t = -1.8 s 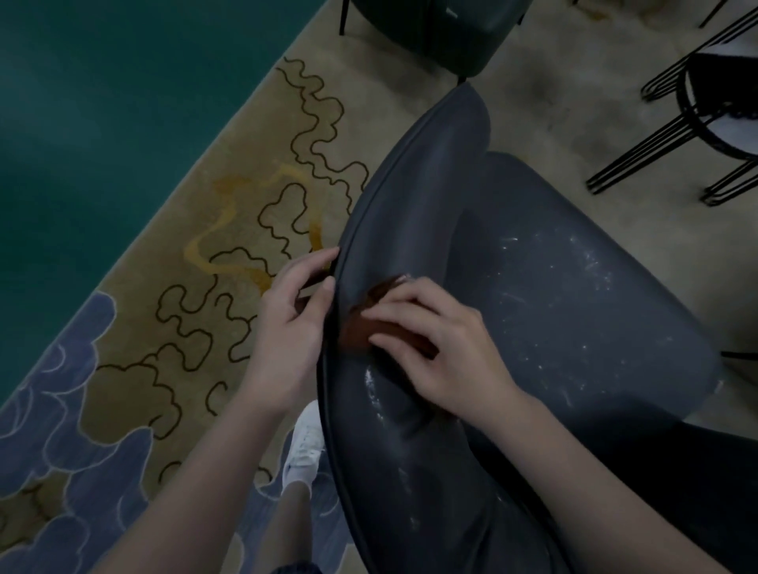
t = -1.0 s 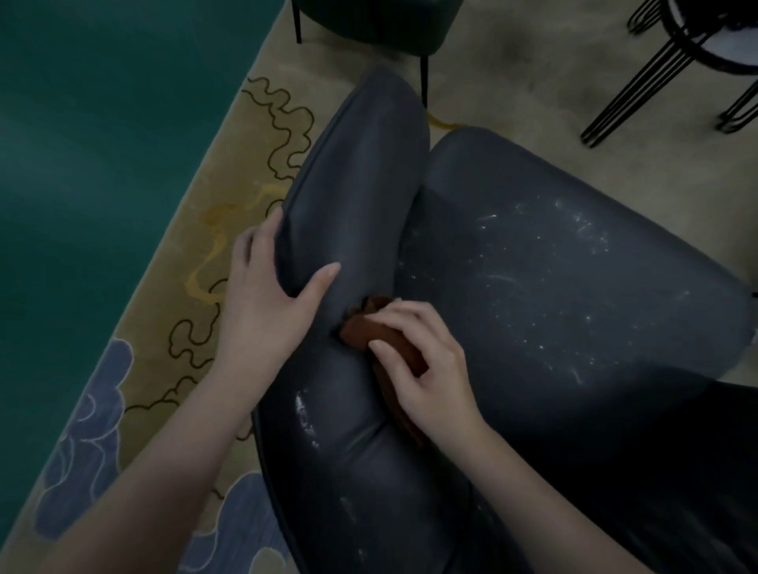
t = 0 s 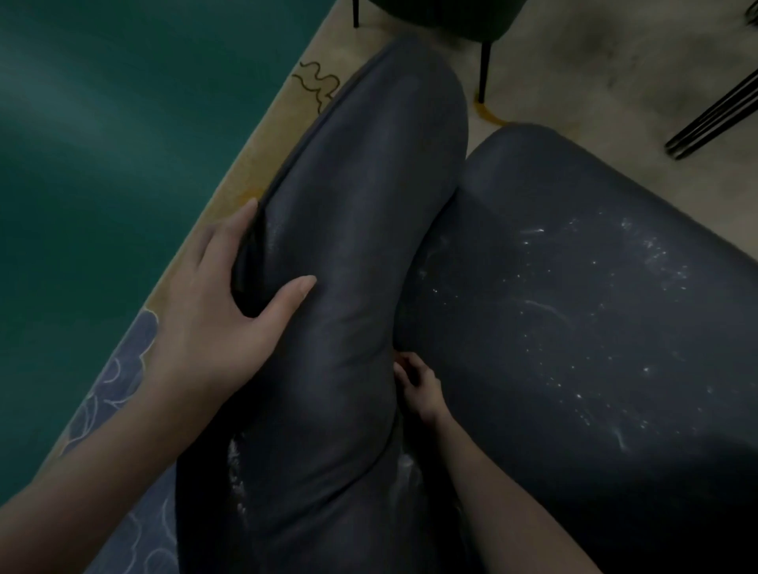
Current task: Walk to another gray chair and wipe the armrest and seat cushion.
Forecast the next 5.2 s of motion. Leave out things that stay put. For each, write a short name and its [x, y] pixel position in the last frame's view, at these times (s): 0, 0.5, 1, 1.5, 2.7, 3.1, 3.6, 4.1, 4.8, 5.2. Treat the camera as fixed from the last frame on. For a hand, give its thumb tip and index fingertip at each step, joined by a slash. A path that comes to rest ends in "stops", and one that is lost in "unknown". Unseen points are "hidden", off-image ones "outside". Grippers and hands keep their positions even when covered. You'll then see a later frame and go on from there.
brown cleaning cloth: [402, 361] [407, 396] [419, 419] [417, 451] [255, 422] [280, 458] outside outside outside outside
left hand: [319, 270]/[256, 198] [307, 273]/[253, 196] [308, 272]/[250, 193] [256, 281]/[237, 229] [200, 427]/[190, 367] [199, 431]/[188, 372] [202, 429]/[188, 376] [190, 434]/[191, 376] [190, 478]/[181, 419] [196, 497]/[177, 433]
right hand: [394, 365]/[389, 360] [396, 395]/[386, 394] [398, 410]/[386, 406] [395, 434]/[382, 430] [226, 422]/[229, 390] [253, 458]/[258, 419] outside/[255, 533] outside outside outside

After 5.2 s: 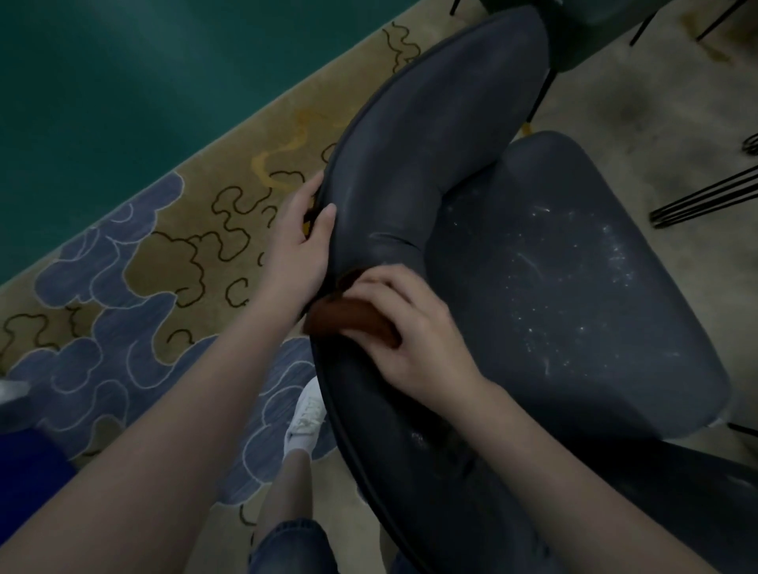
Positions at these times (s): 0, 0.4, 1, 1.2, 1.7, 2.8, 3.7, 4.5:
brown cleaning cloth: [355, 317] [444, 312] [412, 251] [423, 256] [416, 264] [418, 327] [448, 334] [456, 341]
left hand: [329, 203]/[320, 171] [391, 220]/[317, 172] [351, 225]/[316, 184] [356, 225]/[321, 184] [353, 223]/[322, 185] [382, 230]/[325, 183] [376, 227]/[322, 183] [365, 227]/[323, 182]
right hand: [348, 318]/[353, 290] [434, 311]/[436, 298] [401, 246]/[400, 231] [416, 252]/[415, 241] [408, 260]/[407, 247] [405, 324]/[405, 315] [433, 331]/[424, 338] [442, 334]/[448, 326]

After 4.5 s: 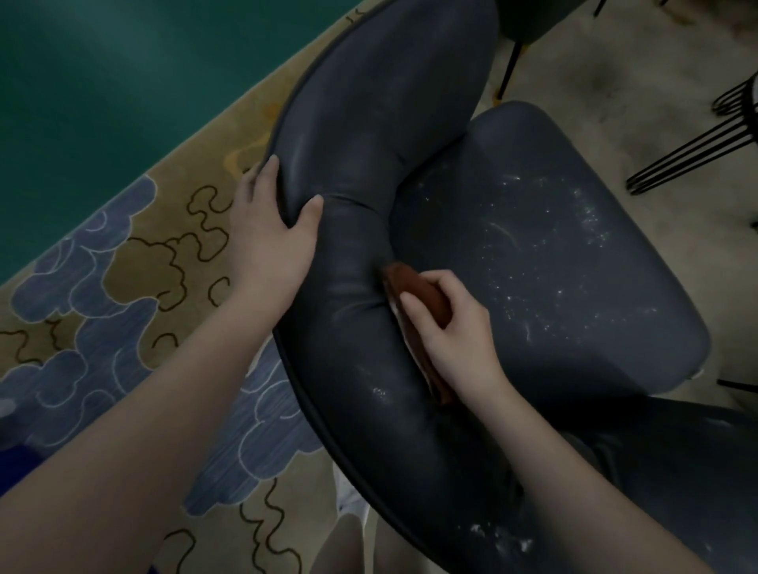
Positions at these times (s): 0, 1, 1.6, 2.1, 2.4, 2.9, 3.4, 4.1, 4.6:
brown cleaning cloth: [417, 298] [374, 342] [381, 422] [446, 442] [473, 417] [461, 359] [436, 348] [430, 355] [434, 359]
left hand: [314, 189]/[268, 148] [300, 249]/[262, 208] [304, 286]/[260, 246] [354, 360]/[287, 327] [364, 362]/[287, 334] [375, 361]/[288, 334] stops
right hand: [402, 293]/[408, 284] [365, 344]/[371, 327] [373, 426]/[374, 403] [435, 451]/[429, 423] [463, 424]/[459, 406] [447, 362]/[438, 357] [427, 353]/[420, 351] [415, 359]/[410, 357] [418, 363]/[416, 366]

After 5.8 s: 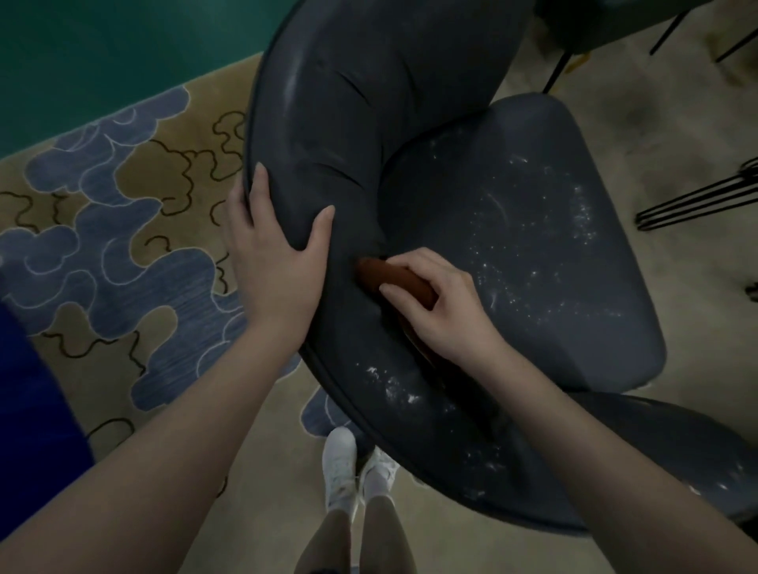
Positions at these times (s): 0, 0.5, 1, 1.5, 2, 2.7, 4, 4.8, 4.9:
brown cleaning cloth: [398, 283] [384, 305] [359, 342] [402, 378] [397, 400] [444, 346] [426, 341] [453, 338] [458, 336]
left hand: [325, 204]/[256, 166] [319, 206]/[256, 164] [321, 264]/[260, 219] [323, 287]/[263, 248] [329, 295]/[265, 257] [369, 300]/[278, 283] stops
right hand: [383, 284]/[379, 271] [377, 306]/[373, 285] [350, 348]/[342, 325] [389, 391]/[379, 370] [385, 409]/[373, 390] [434, 350]/[425, 337] [420, 352]/[413, 352] [440, 344]/[433, 348] [445, 342]/[438, 345]

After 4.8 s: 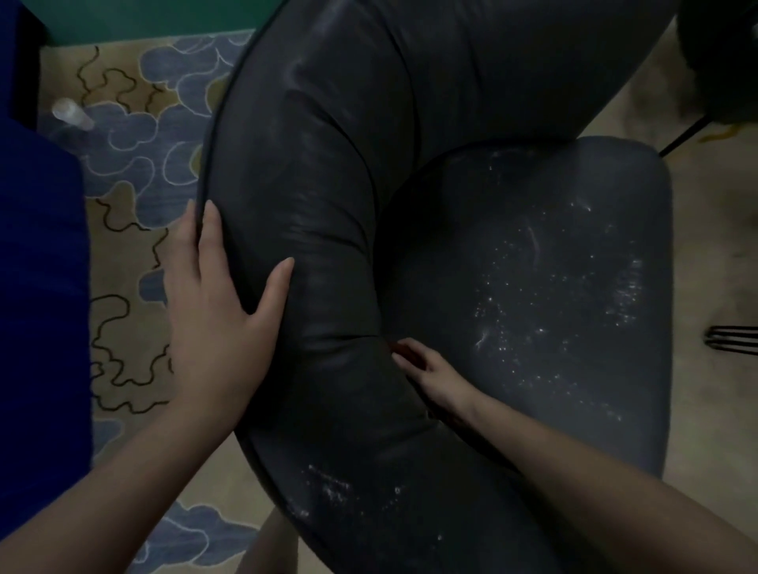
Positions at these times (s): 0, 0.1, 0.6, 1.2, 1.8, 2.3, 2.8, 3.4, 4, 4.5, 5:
brown cleaning cloth: [407, 353] [408, 352] [416, 356] [359, 476] [326, 504] [318, 514] [296, 504] [316, 507] [330, 509] [405, 482] [389, 413]
left hand: [284, 261]/[202, 197] [285, 260]/[203, 198] [283, 255]/[199, 199] [285, 259]/[201, 200] [285, 327]/[217, 266] [283, 327]/[213, 267] [284, 327]/[214, 265] [284, 327]/[216, 266] [284, 329]/[218, 271] [317, 373]/[233, 322] [317, 370]/[233, 322]
right hand: [390, 352]/[382, 353] [392, 351]/[384, 352] [399, 349]/[389, 347] [344, 479]/[340, 440] [319, 509]/[307, 469] [313, 518]/[302, 480] [281, 507]/[272, 474] [293, 510]/[296, 481] [305, 520]/[316, 480] [382, 485]/[386, 453] [381, 416]/[376, 391]

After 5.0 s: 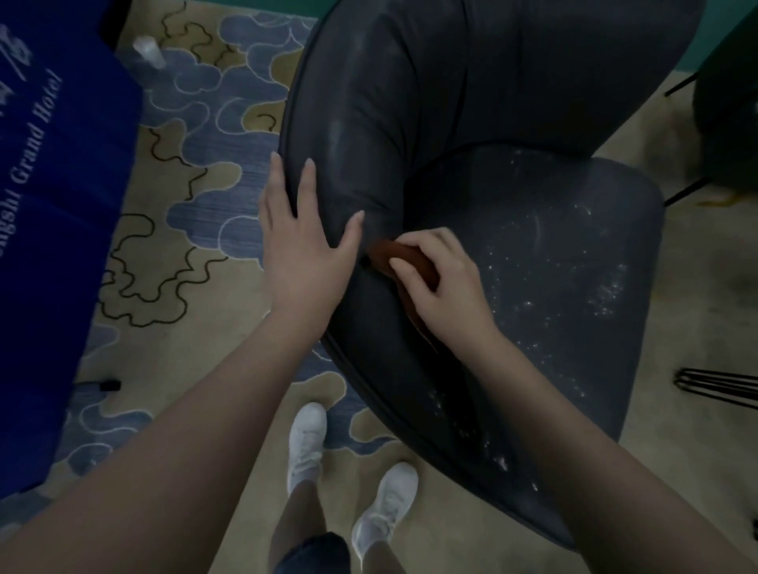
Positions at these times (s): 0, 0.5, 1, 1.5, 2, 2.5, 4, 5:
brown cleaning cloth: [404, 264] [427, 266] [404, 285] [408, 321] [436, 313] [441, 288] [463, 372] [498, 435]
left hand: [359, 211]/[305, 158] [359, 212]/[307, 157] [360, 212]/[310, 156] [365, 207]/[311, 153] [359, 213]/[309, 157] [355, 209]/[306, 158] [367, 260]/[320, 215] [387, 333]/[336, 297]
right hand: [398, 261]/[397, 247] [420, 262]/[412, 259] [392, 282]/[389, 283] [394, 316]/[388, 320] [419, 310]/[410, 315] [429, 280]/[419, 289] [451, 367]/[447, 351] [479, 434]/[469, 415]

